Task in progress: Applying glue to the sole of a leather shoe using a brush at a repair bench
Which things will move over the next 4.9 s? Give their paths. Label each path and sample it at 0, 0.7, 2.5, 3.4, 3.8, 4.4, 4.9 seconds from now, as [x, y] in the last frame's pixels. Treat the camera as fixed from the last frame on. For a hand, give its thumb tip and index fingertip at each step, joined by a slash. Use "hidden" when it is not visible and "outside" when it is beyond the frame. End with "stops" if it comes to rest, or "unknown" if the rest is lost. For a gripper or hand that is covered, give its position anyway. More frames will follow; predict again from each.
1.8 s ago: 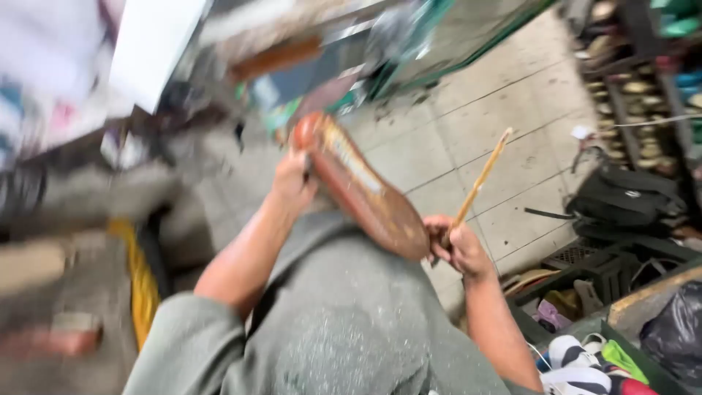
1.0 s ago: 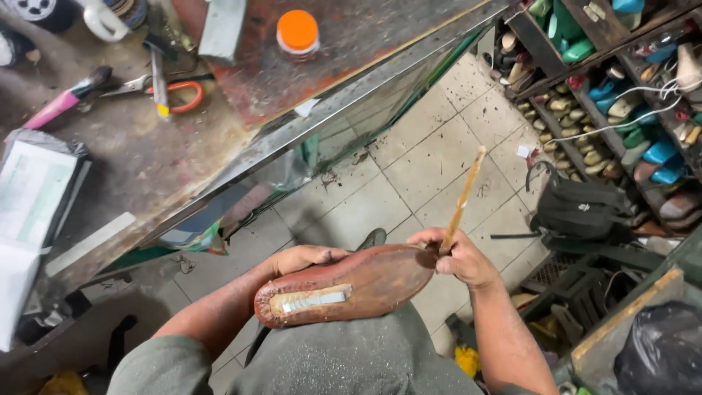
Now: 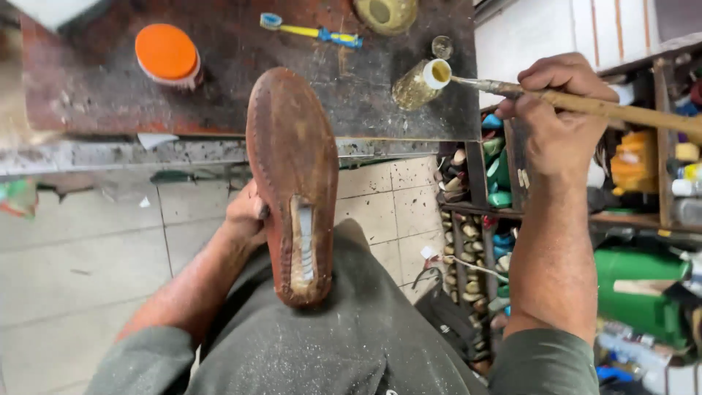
brown leather shoe: [294, 184] [351, 213] [369, 244] [398, 294] [390, 286] [385, 283] [385, 278]
long wooden glue brush: [587, 104] [542, 4] [518, 154] [462, 231] [467, 266] [474, 272] [475, 244]
left hand: [265, 208]/[300, 178] [353, 245]/[335, 180] [326, 256]/[335, 256] [369, 326]/[357, 272] [355, 315]/[361, 303] [355, 312]/[358, 277] [358, 311]/[335, 271]
right hand: [526, 89]/[523, 86] [452, 75]/[457, 74] [485, 186]/[510, 152] [411, 270]/[437, 246] [431, 302]/[443, 278] [441, 304]/[455, 300] [426, 284]/[443, 257]

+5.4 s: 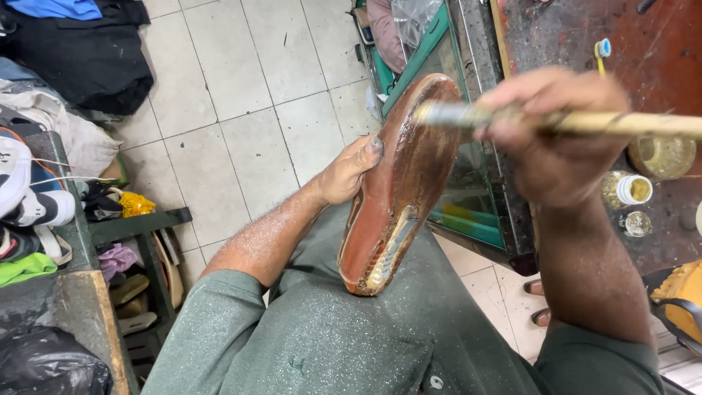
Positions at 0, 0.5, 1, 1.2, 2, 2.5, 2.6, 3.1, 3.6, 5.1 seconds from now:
brown leather shoe: [400, 184] [399, 181] [399, 171] [397, 170] [392, 185] [393, 186] [391, 186] [364, 177] [375, 189] [392, 174]
long wooden glue brush: [576, 122] [551, 139] [512, 183] [509, 211] [562, 101] [525, 127] [520, 170] outside outside [504, 246]
left hand: [374, 143]/[409, 147] [375, 142]/[404, 139] [368, 140]/[386, 133] [365, 141]/[382, 131] [361, 148]/[374, 159] [365, 149]/[386, 156] [364, 147]/[381, 159] [334, 128]/[374, 134] [350, 140]/[373, 132] [366, 133]/[392, 122]
right hand: [504, 118]/[527, 116] [469, 158]/[489, 146] [451, 199]/[463, 194] [447, 218]/[446, 234] [507, 74]/[533, 81] [465, 126]/[500, 112] [448, 185]/[465, 182] outside [634, 191]/[645, 194] [438, 251]/[452, 241]

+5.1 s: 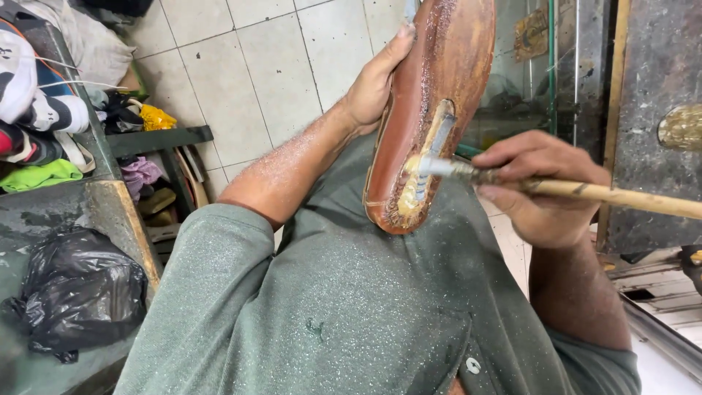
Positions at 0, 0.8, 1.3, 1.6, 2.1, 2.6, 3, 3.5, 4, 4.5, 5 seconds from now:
brown leather shoe: [433, 90] [425, 89] [424, 88] [421, 87] [422, 91] [432, 97] [428, 109] [348, 95] [389, 151] [414, 56] [421, 70]
long wooden glue brush: [570, 189] [560, 150] [546, 191] [546, 209] [553, 200] [559, 158] [633, 66] outside outside outside outside
left hand: [406, 29]/[441, 17] [400, 30]/[428, 20] [400, 35]/[432, 25] [398, 34]/[434, 37] [395, 35]/[431, 33] [403, 37]/[421, 24] [409, 45]/[451, 60] outside [384, 169]/[421, 101] outside [394, 15]/[449, 3]
right hand: [480, 189]/[502, 177] [506, 135]/[521, 140] [479, 195]/[490, 193] [487, 210]/[497, 209] [495, 196]/[515, 195] [497, 141]/[512, 144] [557, 28]/[578, 41] outside outside outside outside

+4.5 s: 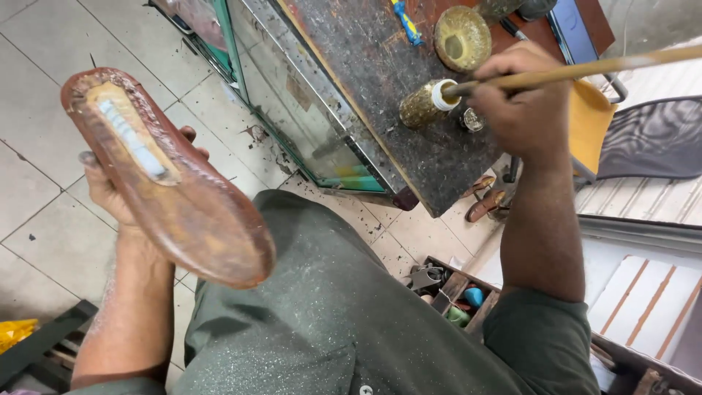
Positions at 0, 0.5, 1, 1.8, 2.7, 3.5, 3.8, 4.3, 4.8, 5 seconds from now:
brown leather shoe: [169, 179] [197, 177] [262, 192] [85, 253] [122, 241] [171, 223] [177, 223] [168, 233] [156, 239] [159, 239]
long wooden glue brush: [570, 72] [585, 75] [522, 122] [184, 267] [199, 342] [302, 200] [280, 214] [295, 206] [268, 240] [282, 195]
left hand: [89, 164]/[159, 123] [134, 156]/[187, 119] [159, 211]/[171, 163] [15, 280]/[35, 151] [20, 226]/[94, 129] [92, 224]/[140, 108] [103, 222]/[145, 103] [92, 218]/[146, 139] [69, 220]/[131, 143] [67, 218]/[128, 134]
right hand: [481, 76]/[478, 83] [539, 76]/[553, 67] [549, 111]/[548, 102] [103, 235]/[147, 224] [107, 311]/[118, 318] [220, 191]/[248, 186] [211, 223]/[213, 224] [210, 199]/[231, 195] [171, 234]/[175, 232] [193, 188]/[215, 185]

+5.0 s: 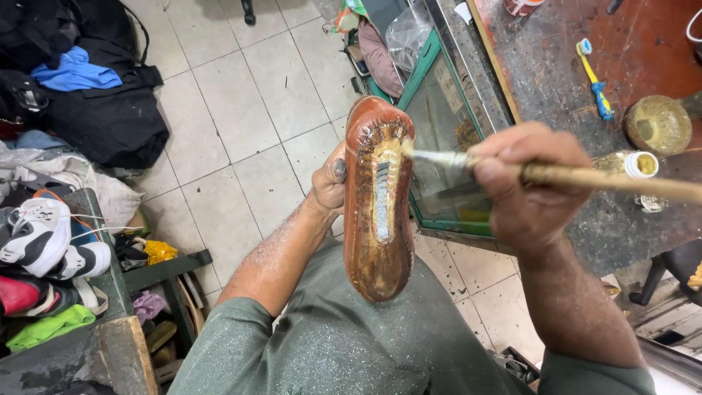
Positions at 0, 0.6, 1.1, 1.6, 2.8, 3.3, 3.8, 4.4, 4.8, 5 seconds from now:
brown leather shoe: [380, 201] [383, 198] [388, 200] [384, 196] [363, 182] [370, 195] [415, 197] [418, 196] [415, 206] [421, 205]
long wooden glue brush: [565, 177] [562, 154] [532, 162] [559, 214] outside outside [603, 248] [559, 232] [592, 210] [582, 224]
left hand: [348, 165]/[387, 127] [355, 169]/[392, 125] [362, 165]/[395, 128] [362, 160]/[393, 134] [344, 159]/[397, 169] [348, 176]/[393, 178] [390, 181]/[405, 167] [389, 179]/[408, 165] [385, 191]/[408, 169] [390, 190]/[412, 172]
right hand: [492, 158]/[509, 160] [481, 142]/[502, 140] [452, 165]/[468, 160] [457, 222]/[471, 206] [680, 163]/[694, 161] outside [557, 247]/[582, 231] [481, 205]/[494, 203] [514, 166]/[534, 172] [513, 180]/[527, 187]

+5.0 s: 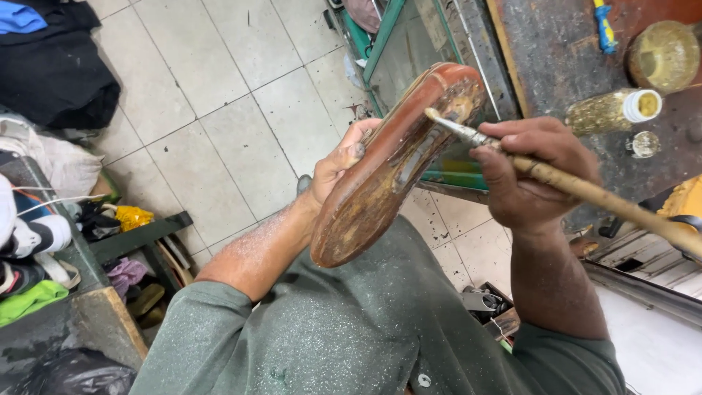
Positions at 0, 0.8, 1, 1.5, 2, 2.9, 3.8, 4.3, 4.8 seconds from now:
brown leather shoe: [395, 165] [396, 150] [397, 147] [390, 145] [386, 143] [383, 159] [384, 155] [358, 144] [342, 148]
long wooden glue brush: [570, 184] [543, 176] [484, 280] [509, 236] [507, 235] [574, 162] [572, 147] outside outside
left hand: [359, 149]/[385, 126] [359, 139]/[380, 105] [357, 137]/[373, 107] [354, 134]/[373, 106] [351, 130]/[370, 104] [354, 144]/[373, 119] [349, 143]/[373, 117] [328, 131]/[341, 117] [313, 131]/[362, 129]
right hand: [496, 135]/[512, 142] [471, 150]/[495, 150] [436, 187]/[458, 190] [431, 171]/[448, 175] [423, 169]/[431, 183] [493, 103]/[511, 114] [499, 112]/[508, 126] [697, 133]/[692, 131] outside

